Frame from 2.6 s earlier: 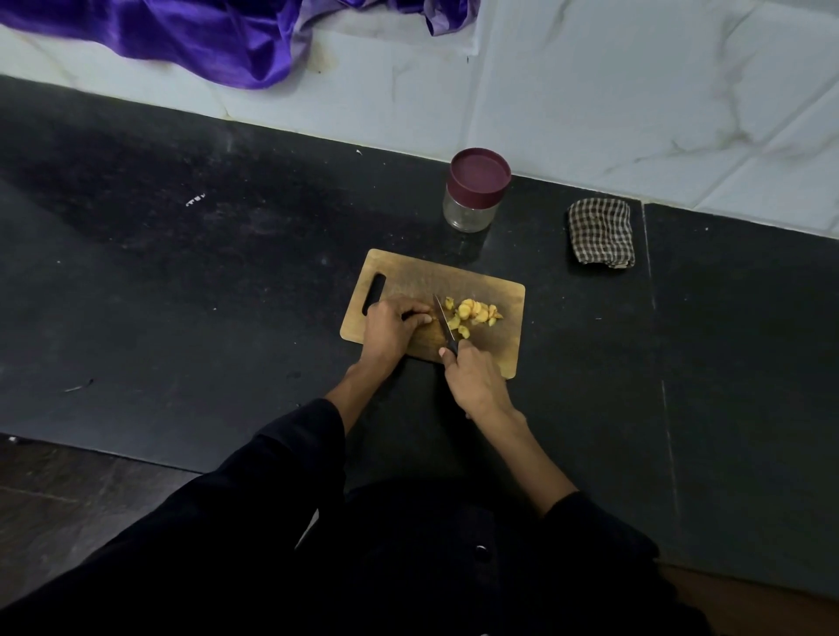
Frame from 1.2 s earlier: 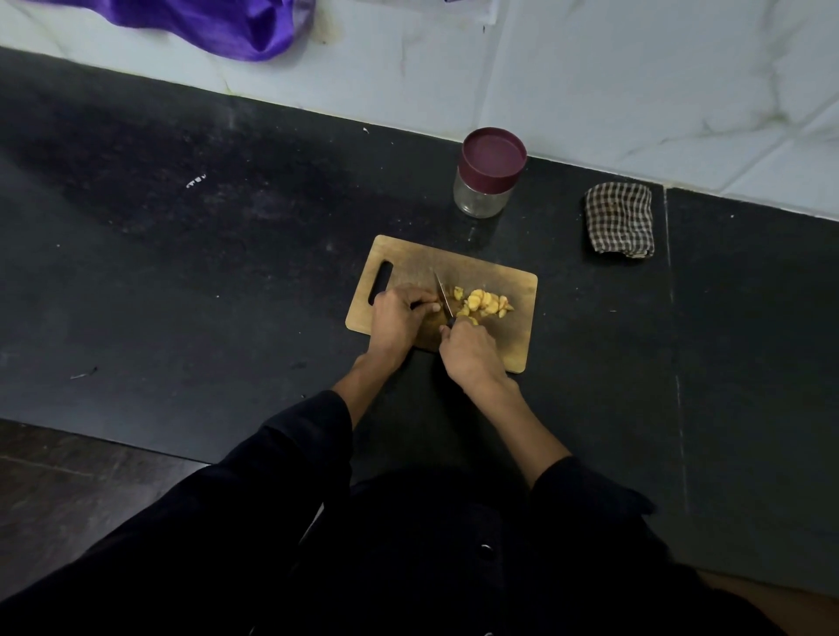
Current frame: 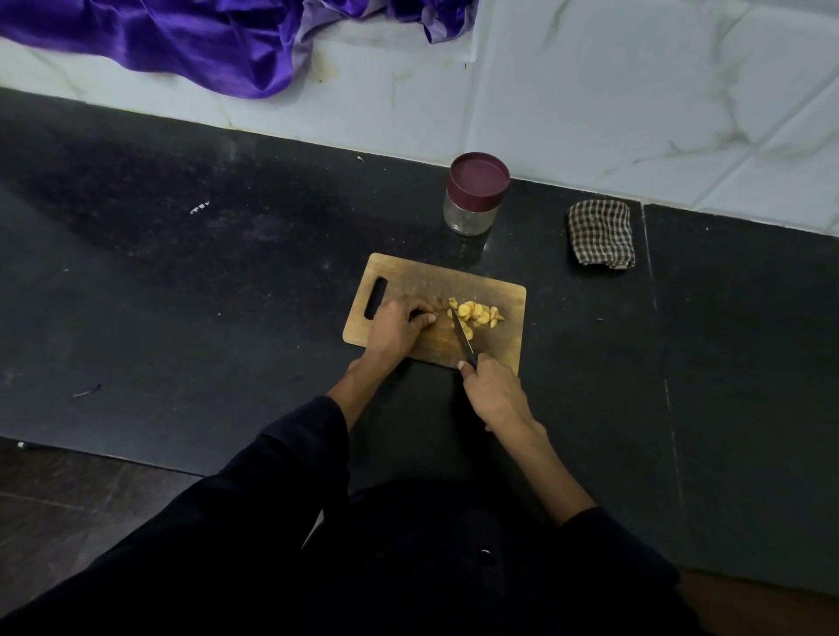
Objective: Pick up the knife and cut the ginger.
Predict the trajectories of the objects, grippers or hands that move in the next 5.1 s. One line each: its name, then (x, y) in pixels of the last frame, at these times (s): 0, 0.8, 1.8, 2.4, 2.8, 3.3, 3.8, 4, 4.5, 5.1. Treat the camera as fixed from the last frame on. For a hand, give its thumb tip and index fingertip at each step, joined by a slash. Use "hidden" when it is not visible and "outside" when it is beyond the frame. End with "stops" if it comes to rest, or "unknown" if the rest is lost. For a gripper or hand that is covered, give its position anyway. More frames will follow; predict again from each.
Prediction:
small black-handled knife: (464, 341) (445, 324) (449, 332) (448, 327) (446, 327) (443, 325) (439, 325) (441, 336) (458, 343) (446, 332)
right hand: (461, 360)/(467, 371) (442, 345)/(448, 353) (444, 352)/(450, 362) (441, 347)/(448, 357) (442, 349)/(448, 359) (441, 347)/(446, 355) (437, 347)/(440, 356) (440, 355)/(445, 364) (453, 362)/(458, 375) (440, 354)/(446, 366)

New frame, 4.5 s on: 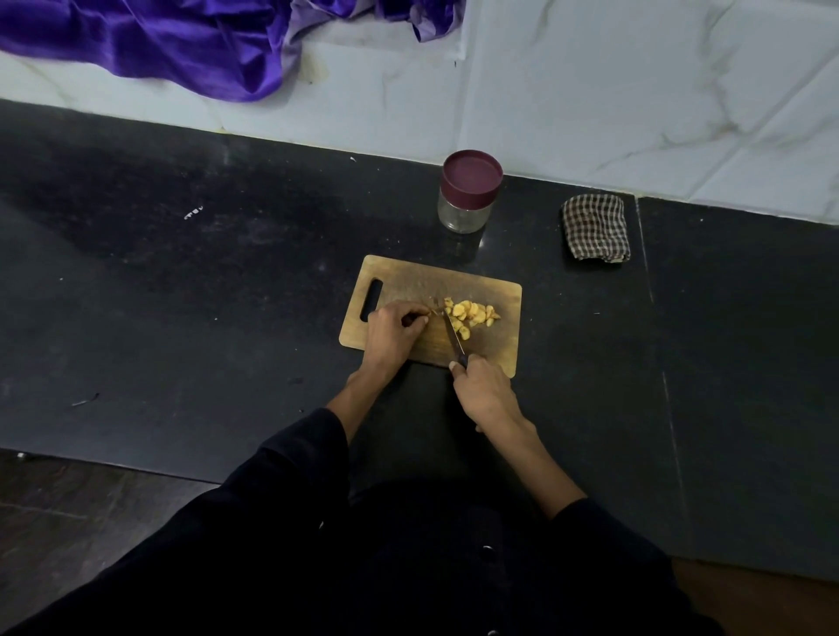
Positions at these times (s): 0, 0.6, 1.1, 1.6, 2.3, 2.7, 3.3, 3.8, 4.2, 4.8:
small black-handled knife: (455, 341) (443, 331) (440, 329) (438, 331) (446, 333) (441, 328) (439, 332) (457, 339) (498, 334) (512, 338)
left hand: (423, 318)/(425, 309) (424, 317)/(425, 306) (422, 316)/(425, 307) (423, 315)/(426, 308) (421, 314)/(423, 306) (424, 314)/(421, 305) (422, 316)/(411, 303) (409, 311)/(410, 305) (423, 308)/(421, 313) (448, 327)/(448, 324)
right hand: (451, 360)/(457, 373) (437, 353)/(444, 365) (434, 352)/(439, 364) (435, 352)/(441, 360) (440, 352)/(446, 365) (437, 351)/(444, 362) (436, 355)/(444, 364) (455, 357)/(459, 369) (492, 356)/(497, 358) (516, 364)/(515, 358)

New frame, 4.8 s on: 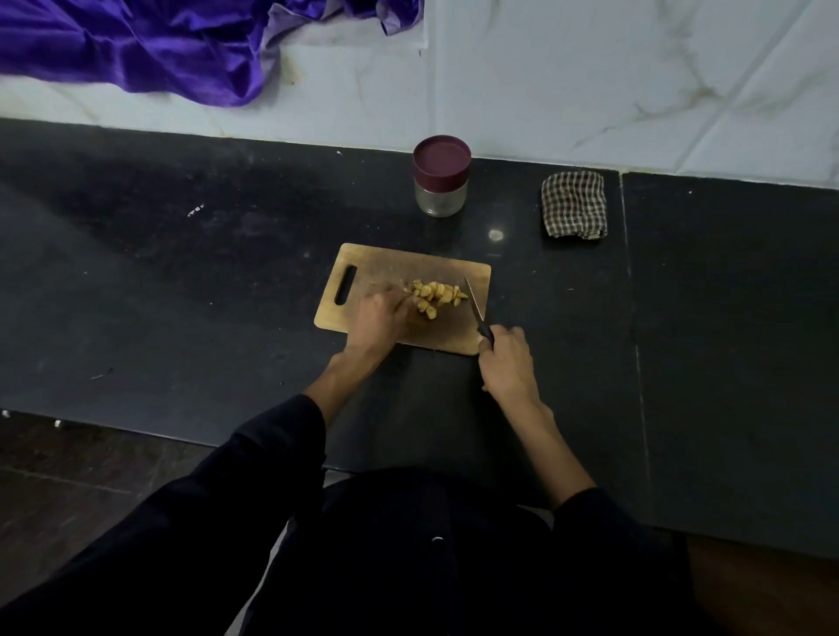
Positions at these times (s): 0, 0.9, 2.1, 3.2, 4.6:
small black-handled knife: (478, 315) (427, 315) (429, 311) (459, 309) (451, 310)
pile of ginger slices: (435, 295) (400, 286) (378, 275) stops
left hand: (413, 304)/(416, 302) (404, 337)/(408, 305) (391, 302)/(388, 288) (425, 301)/(429, 301) (389, 285)/(397, 281)
right hand: (480, 338)/(483, 334) (420, 332)/(427, 324) (421, 332)/(425, 321) (453, 328)/(456, 317) (444, 332)/(450, 324)

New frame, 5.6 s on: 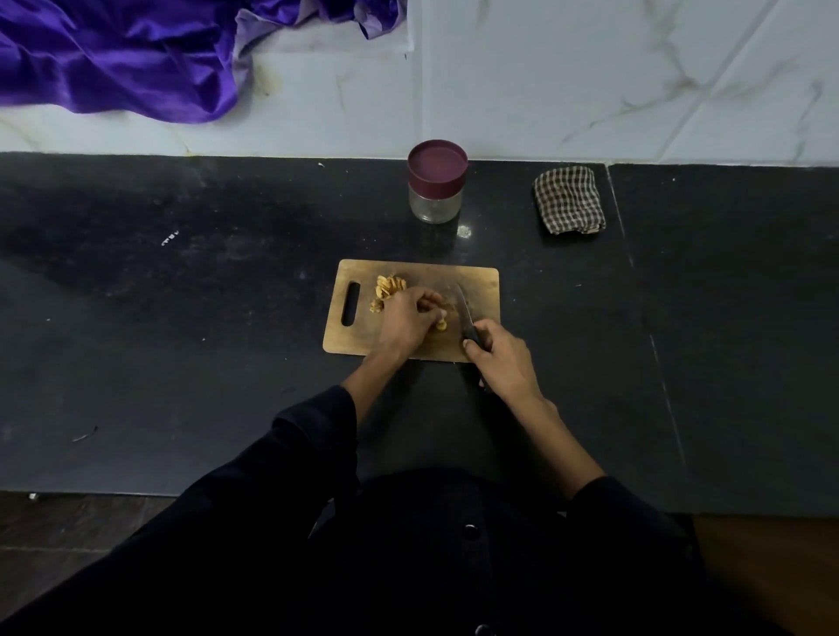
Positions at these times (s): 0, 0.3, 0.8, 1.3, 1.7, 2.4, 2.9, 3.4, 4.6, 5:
small black-handled knife: (468, 320) (468, 321) (465, 323) (464, 300) (469, 310) (464, 315) (461, 317) (464, 318) (456, 325) (452, 324)
left hand: (441, 311)/(441, 300) (432, 307)/(438, 304) (432, 324)/(437, 310) (432, 320)/(439, 308) (428, 315)/(436, 305) (436, 320)/(445, 313) (434, 328)/(449, 311) (438, 330)/(446, 323) (438, 317)/(439, 314) (437, 318)/(439, 314)
right hand: (465, 341)/(468, 332) (465, 341)/(468, 332) (466, 341)/(466, 334) (463, 316)/(461, 308) (470, 332)/(469, 320) (468, 339)/(465, 325) (462, 342)/(461, 332) (466, 343)/(462, 335) (457, 346)/(459, 343) (453, 347)/(456, 343)

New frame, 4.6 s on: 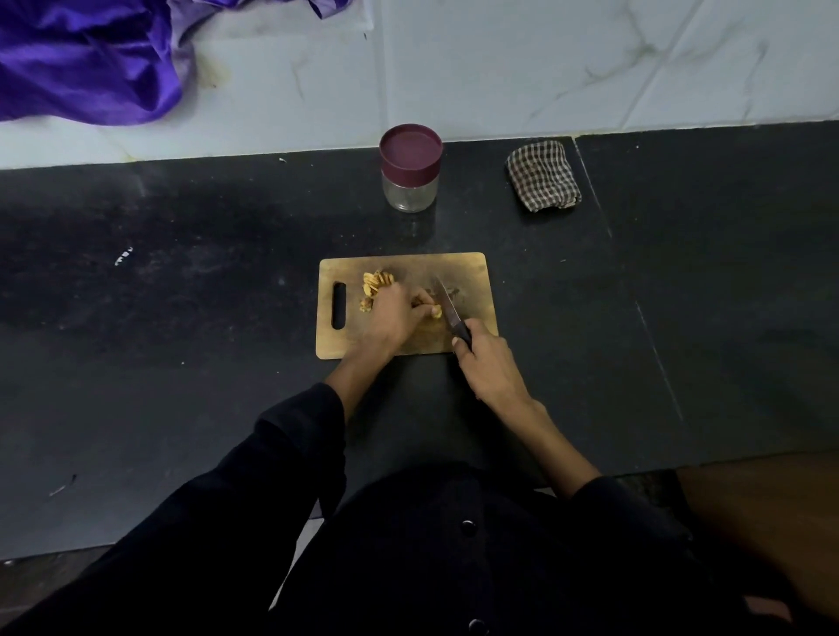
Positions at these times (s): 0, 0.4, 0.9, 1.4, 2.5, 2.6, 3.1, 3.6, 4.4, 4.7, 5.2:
right hand: (456, 337)/(457, 333) (453, 338)/(454, 333) (442, 350)/(446, 353) (458, 349)/(465, 346) (433, 359)/(441, 356) (435, 366)/(446, 360) (455, 347)/(459, 351) (435, 347)/(443, 352) stops

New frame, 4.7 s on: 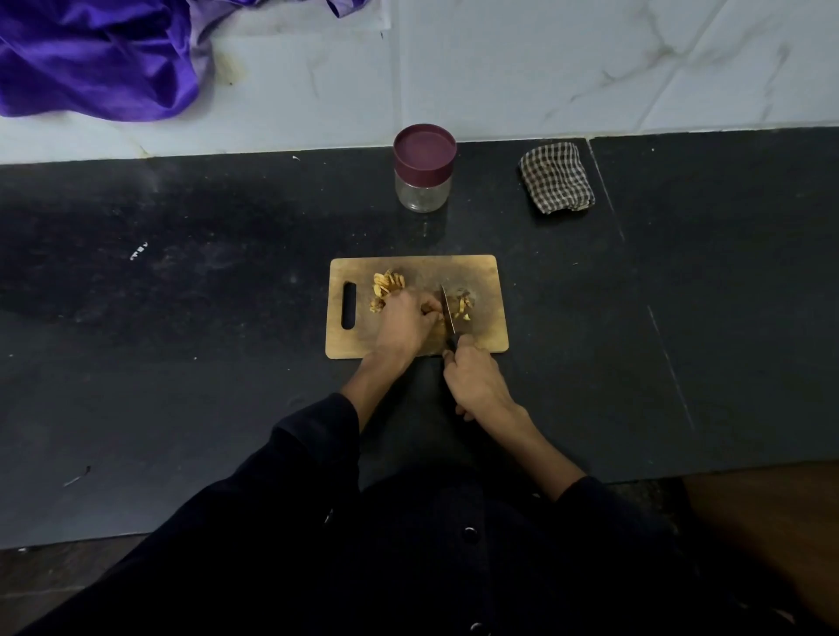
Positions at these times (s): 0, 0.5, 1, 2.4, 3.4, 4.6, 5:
small black-handled knife: (450, 319) (450, 319) (448, 319) (476, 323) (457, 306) stops
small stack of ginger slices: (442, 313) (443, 315) (452, 311) (478, 304) stops
left hand: (436, 312)/(442, 306) (435, 313)/(442, 308) (432, 314)/(443, 314) (422, 339)/(427, 326) (399, 291)/(403, 293) (393, 309)/(398, 295) (408, 308)/(415, 302)
right hand: (445, 350)/(452, 354) (446, 350)/(453, 355) (444, 363)/(454, 357) (478, 354)/(483, 352) (462, 335)/(468, 338) stops

